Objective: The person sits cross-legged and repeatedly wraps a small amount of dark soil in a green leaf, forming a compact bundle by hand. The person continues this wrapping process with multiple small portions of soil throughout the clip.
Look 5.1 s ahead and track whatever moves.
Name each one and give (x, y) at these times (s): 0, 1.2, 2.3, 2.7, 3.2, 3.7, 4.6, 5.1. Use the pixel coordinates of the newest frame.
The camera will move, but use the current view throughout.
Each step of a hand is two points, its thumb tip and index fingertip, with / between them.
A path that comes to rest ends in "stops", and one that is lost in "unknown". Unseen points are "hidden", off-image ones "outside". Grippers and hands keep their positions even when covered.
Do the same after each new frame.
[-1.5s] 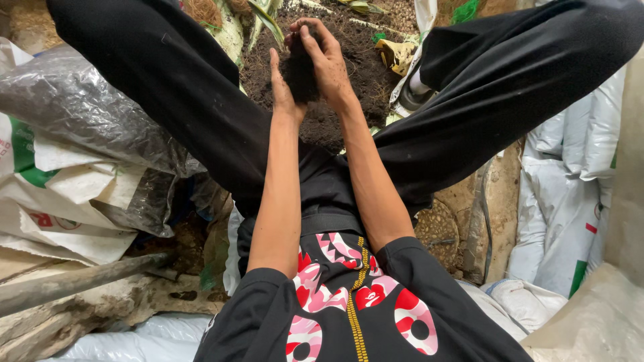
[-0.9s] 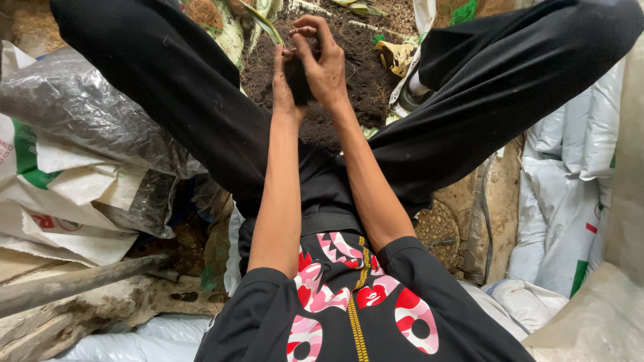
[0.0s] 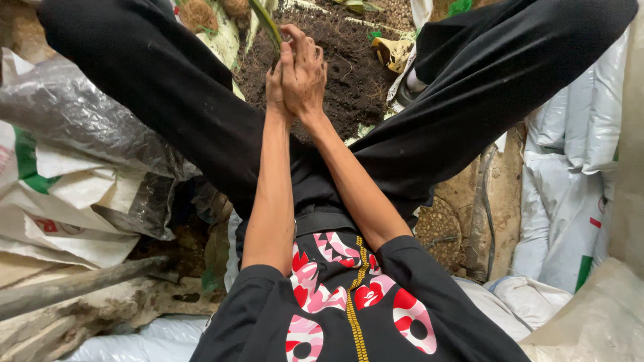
snake plant cutting with soil ball: (285, 58) (287, 57) (274, 52) (285, 78) (290, 75) (282, 68) (299, 75) (294, 78)
left hand: (283, 58)/(297, 54) (267, 52)/(288, 55) (293, 49)/(271, 46) (271, 59)/(259, 61) (263, 70)/(260, 57) (293, 60)/(286, 53) (281, 59)/(297, 53) (265, 56)/(302, 54)
right hand: (288, 48)/(287, 34) (305, 43)/(288, 49) (314, 44)/(291, 28) (285, 98)/(300, 70) (272, 107)/(273, 82) (312, 65)/(313, 60) (299, 75)/(292, 57) (306, 65)/(287, 50)

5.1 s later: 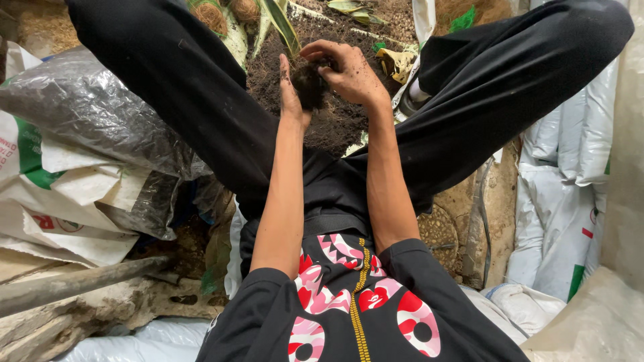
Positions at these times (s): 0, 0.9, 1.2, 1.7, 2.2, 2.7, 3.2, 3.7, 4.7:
snake plant cutting with soil ball: (307, 80) (292, 65) (302, 72) (297, 71) (299, 70) (303, 75) (291, 59) (274, 64) (294, 78)
left hand: (279, 58)/(315, 58) (295, 58)/(308, 50) (300, 61)/(315, 60) (293, 60)/(300, 59) (277, 52)/(271, 36) (289, 57)/(290, 41) (310, 56)/(289, 47) (289, 56)/(259, 57) (287, 60)/(289, 61)
right hand: (321, 69)/(303, 53) (300, 54)/(302, 29) (322, 47)/(322, 30) (324, 45)/(311, 36) (321, 50)/(288, 68) (316, 54)/(290, 65) (334, 47)/(314, 23) (313, 96)/(339, 84) (323, 77)/(327, 68)

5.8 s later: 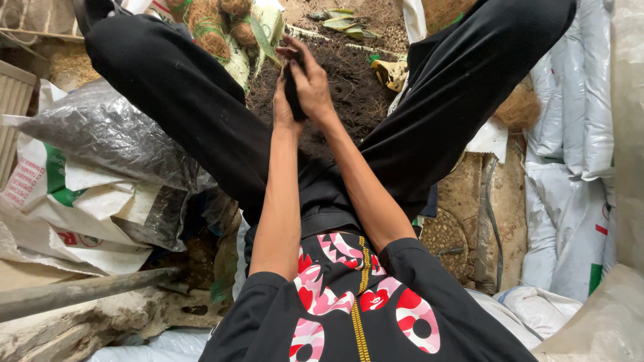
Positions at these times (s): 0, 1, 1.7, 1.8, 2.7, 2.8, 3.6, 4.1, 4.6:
snake plant cutting with soil ball: (293, 84) (299, 74) (302, 85) (308, 85) (294, 95) (294, 95) (302, 89) (310, 94) (312, 93)
left hand: (283, 71)/(297, 63) (295, 72)/(309, 67) (305, 73)/(312, 69) (308, 78)/(318, 73) (262, 80)/(279, 83) (264, 78)/(283, 83) (277, 73)/(287, 76) (285, 72)/(304, 72) (307, 70)/(304, 76)
right hand: (297, 66)/(291, 41) (312, 56)/(307, 49) (322, 53)/(314, 45) (328, 52)/(321, 46) (302, 131)/(306, 116) (303, 134)/(305, 120) (312, 86)/(314, 66) (314, 94)/(304, 72) (319, 82)/(312, 67)

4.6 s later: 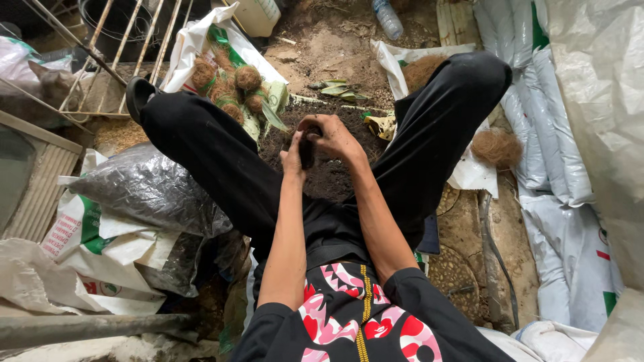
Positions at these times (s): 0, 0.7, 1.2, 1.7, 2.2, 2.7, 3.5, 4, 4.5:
snake plant cutting with soil ball: (304, 149) (297, 143) (296, 140) (304, 143) (311, 146) (301, 150) (281, 155) (290, 163) (298, 155)
left hand: (299, 131)/(297, 137) (288, 130)/(308, 121) (295, 129)/(305, 124) (300, 133)/(308, 133) (306, 134)/(309, 135) (305, 134)/(298, 141) (281, 143)/(272, 150) (295, 153)/(288, 155) (282, 144)/(291, 144)
right hand: (308, 139)/(301, 128) (304, 116)/(302, 114) (305, 120)/(302, 112) (310, 129)/(311, 117) (317, 127)/(314, 131) (309, 127)/(295, 146) (317, 128)/(321, 121) (304, 157)/(300, 158) (306, 159)/(311, 162)

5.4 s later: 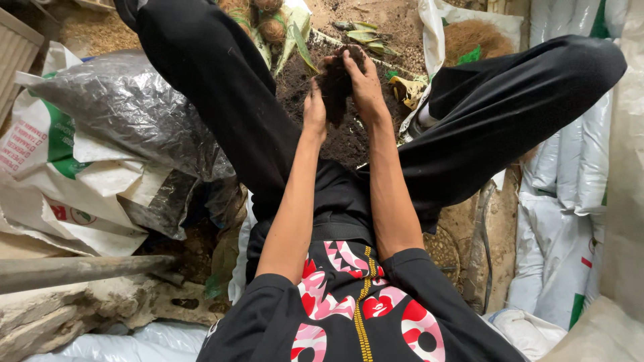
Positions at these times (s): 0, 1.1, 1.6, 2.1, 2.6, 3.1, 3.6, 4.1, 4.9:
snake plant cutting with soil ball: (330, 88) (317, 95) (316, 98) (321, 97) (322, 96) (323, 100) (316, 91) (321, 95) (324, 97)
left hand: (312, 81)/(323, 80) (322, 85)/(315, 80) (328, 88)/(311, 85) (302, 83)/(315, 83) (301, 80)/(323, 87) (308, 77)/(326, 85) (322, 84)/(329, 81) (315, 79)/(327, 77) (318, 74)/(308, 67)
right hand: (346, 53)/(337, 54) (321, 136)/(325, 112) (325, 153)/(321, 140) (335, 83)/(336, 72) (338, 89)/(330, 77) (339, 68)/(332, 60) (321, 69)/(327, 53) (338, 72)/(320, 74) (339, 77)/(316, 80)

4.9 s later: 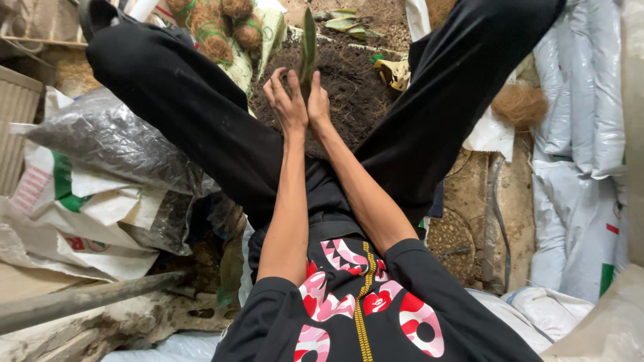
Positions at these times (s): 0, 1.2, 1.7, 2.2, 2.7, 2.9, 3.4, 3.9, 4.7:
snake plant cutting with soil ball: (304, 95) (296, 91) (318, 102) (314, 100) (300, 101) (300, 96) (306, 95) (306, 103) (310, 100)
left hand: (292, 73)/(283, 67) (307, 78)/(298, 81) (308, 78)/(319, 76) (301, 78)/(309, 73) (298, 84)/(300, 82) (296, 84)/(298, 79) (316, 84)/(307, 81) (294, 82)/(295, 78) (298, 83)/(303, 80)
right hand: (316, 72)/(296, 78) (319, 68)/(328, 59) (321, 86)/(315, 72) (315, 88)/(311, 79) (312, 103)/(325, 86) (293, 121)/(298, 99) (322, 81)/(326, 70) (308, 98)/(306, 80) (321, 80)/(307, 68)

